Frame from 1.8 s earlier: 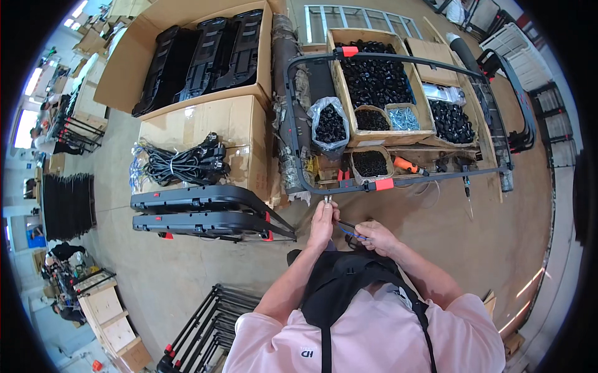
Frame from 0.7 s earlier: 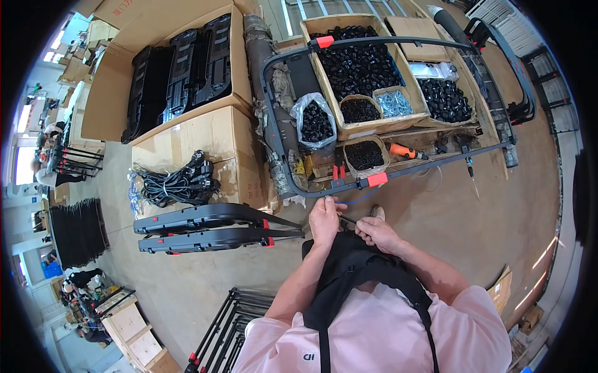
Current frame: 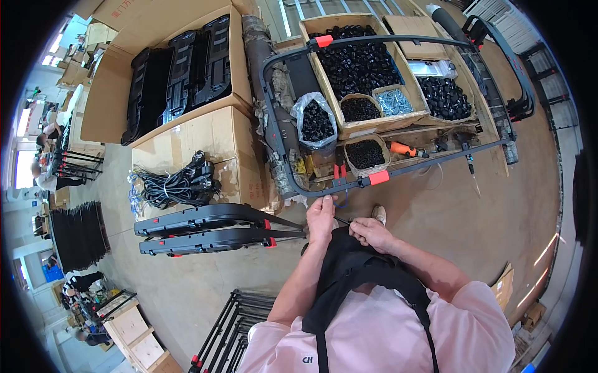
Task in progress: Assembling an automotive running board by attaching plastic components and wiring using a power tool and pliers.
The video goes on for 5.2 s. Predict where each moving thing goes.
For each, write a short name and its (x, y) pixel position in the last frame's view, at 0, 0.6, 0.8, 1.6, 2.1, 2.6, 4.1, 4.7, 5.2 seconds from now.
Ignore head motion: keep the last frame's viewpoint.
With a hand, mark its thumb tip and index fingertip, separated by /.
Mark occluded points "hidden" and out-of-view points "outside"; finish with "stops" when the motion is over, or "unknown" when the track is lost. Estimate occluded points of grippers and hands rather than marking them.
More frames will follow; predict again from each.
black power cord with colored wire ends: (343, 222) (341, 223) (342, 224) (335, 210) (331, 219) (332, 214) (325, 181) stops
left hand: (329, 196)/(337, 200) (328, 195)/(336, 199) (329, 195)/(336, 199) (331, 237)/(336, 232) (330, 237)/(339, 244) (332, 242)/(337, 240) (331, 199)/(338, 201) stops
right hand: (351, 224)/(351, 235) (348, 226)/(349, 235) (349, 226)/(349, 236) (339, 216)/(332, 222) (330, 179)/(344, 179) (319, 174)/(325, 180) (314, 139)/(315, 137) (304, 156)/(311, 157) (322, 118)/(322, 113)

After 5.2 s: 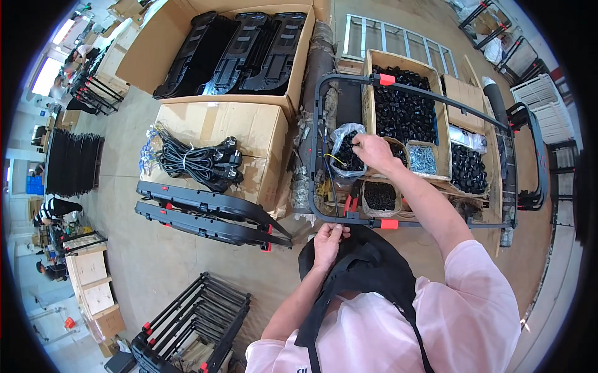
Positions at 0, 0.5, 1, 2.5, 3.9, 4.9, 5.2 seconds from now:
black power cord with colored wire ends: (336, 205) (335, 204) (336, 203) (336, 219) (332, 231) (330, 235) (336, 229)
small black cord clip: hidden hidden hidden (335, 223) (332, 231) stops
left hand: (338, 225)/(342, 227) (339, 223)/(343, 226) (339, 222)/(343, 225) (335, 223)/(334, 224) (331, 239)/(334, 240) stops
right hand: (355, 150)/(356, 145) (354, 145)/(356, 143) (358, 150)/(350, 143) (341, 223)/(337, 223) (339, 234)/(338, 228) (333, 245)/(332, 239) (345, 220)/(355, 211)

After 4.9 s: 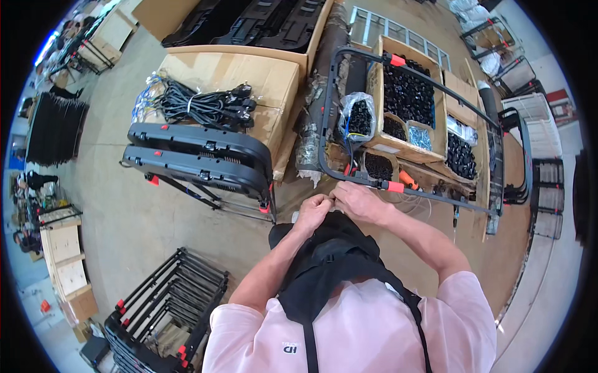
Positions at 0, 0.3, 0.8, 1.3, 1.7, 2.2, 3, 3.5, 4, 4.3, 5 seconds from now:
black power cord with colored wire ends: (335, 198) (342, 191) (339, 189) (349, 188) (349, 189) (346, 182) (356, 190) (347, 194) (343, 197) (343, 197) (361, 185)
red-handled pliers: (350, 168) (350, 168) (345, 202) (354, 220) (355, 218) (360, 217) (351, 214) (351, 211) (353, 211) (355, 212) (352, 181)
left hand: (333, 201)/(335, 206) (330, 202)/(334, 207) (334, 201)/(338, 204) (335, 198)/(339, 202) (335, 198)/(338, 203) (329, 193)/(334, 196) (354, 165)/(348, 162) (353, 156)/(341, 156) stops
right hand: (339, 206)/(338, 200) (343, 191)/(352, 183) (342, 213)/(344, 216) (346, 233)/(356, 213) (348, 234)/(357, 209) (347, 238)/(355, 203) (337, 226)/(349, 199) (333, 219)/(346, 195) (332, 226)/(344, 194) (343, 230)/(349, 213) (330, 186)/(332, 186)

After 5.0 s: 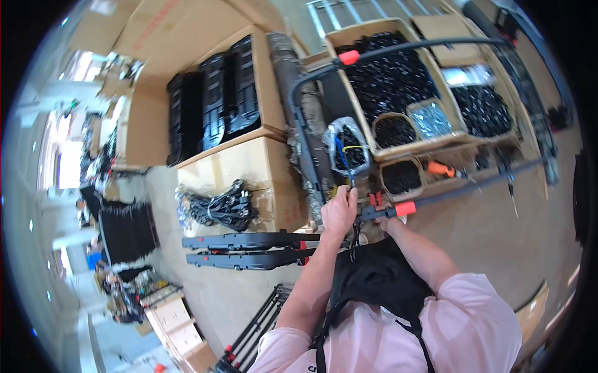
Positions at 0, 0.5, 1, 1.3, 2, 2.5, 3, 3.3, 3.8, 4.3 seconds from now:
black power cord with colored wire ends: (356, 228) (353, 243) stops
black vented plastic cover: (185, 117) (185, 117) (180, 120) (165, 106) (321, 148) (319, 153) (313, 145) stops
orange pneumatic screwdriver: (442, 169) (442, 169) (442, 169) (442, 169) (442, 169) (442, 169) (442, 169) (442, 169) (444, 166) (462, 197)
left hand: (348, 190)/(342, 193) (216, 140)/(205, 137) (188, 151)/(180, 151) (163, 135)/(165, 138) (327, 204)/(308, 194) (319, 200)/(308, 190) (393, 188)/(404, 177) (387, 191)/(398, 184) (394, 189)/(395, 183) (399, 169)/(396, 173)
right hand: (364, 208)/(366, 206) (414, 227)/(414, 224) (438, 258)/(439, 254) (410, 215)/(410, 209) (337, 164)/(342, 160) (350, 163)/(357, 159) (438, 221)/(433, 226) (426, 194)/(423, 199) (429, 160)/(428, 165) (454, 194)/(449, 184)

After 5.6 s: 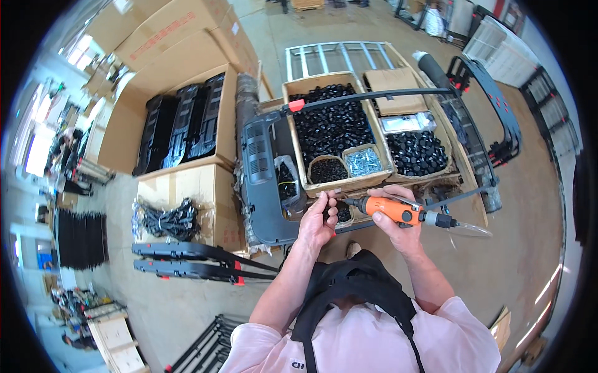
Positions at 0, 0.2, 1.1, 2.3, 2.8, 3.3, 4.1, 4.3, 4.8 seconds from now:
orange pneumatic screwdriver: (394, 210) (370, 204) (275, 159) (248, 159) (244, 167) (245, 163) (336, 223) (349, 235) (338, 238)
handful of black screws: (327, 213) (318, 221) (272, 200) hidden hidden hidden (309, 250) (319, 259) hidden
left hand: (322, 193)/(332, 193) (307, 201)/(318, 202) (261, 185)/(271, 179) (261, 195)/(254, 188) (250, 199)/(254, 196) (272, 207)/(282, 204) (296, 232)/(304, 230) (308, 241)/(316, 239) (259, 248)/(259, 242)
right hand: (376, 217)/(387, 189) (354, 214)/(360, 186) (262, 170)/(267, 145) (242, 173)/(241, 152) (241, 178)/(237, 166) (242, 177)/(238, 161) (327, 237)/(321, 212) (340, 249)/(335, 225) (328, 248)/(324, 225)

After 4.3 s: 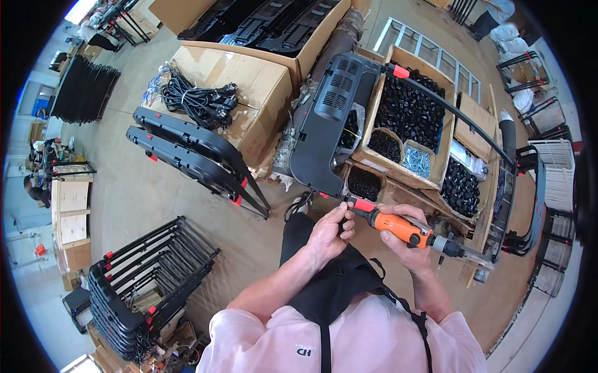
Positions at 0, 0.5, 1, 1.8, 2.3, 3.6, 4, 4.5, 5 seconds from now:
orange pneumatic screwdriver: (404, 228) (392, 224) (378, 218) (365, 211) (377, 211) (368, 211) (365, 216) (363, 217) (351, 210)
handful of black screws: (341, 227) hidden hidden (312, 219) (321, 219) (314, 218) (315, 219) (317, 215) (322, 222)
left hand: (341, 203)/(349, 206) (285, 181)/(284, 174) (303, 178)/(289, 165) (311, 200)/(322, 201) (320, 203)/(330, 206) (314, 199)/(323, 202) (316, 199)/(323, 203) (316, 196)/(324, 200) (321, 202)/(332, 203)
right hand: (383, 235)/(396, 210) (372, 227)/(385, 203) (361, 220)/(371, 197) (348, 214)/(350, 196) (356, 215)/(366, 190) (347, 217)/(358, 190) (347, 222)/(356, 196) (342, 222)/(354, 197) (332, 213)/(340, 190)

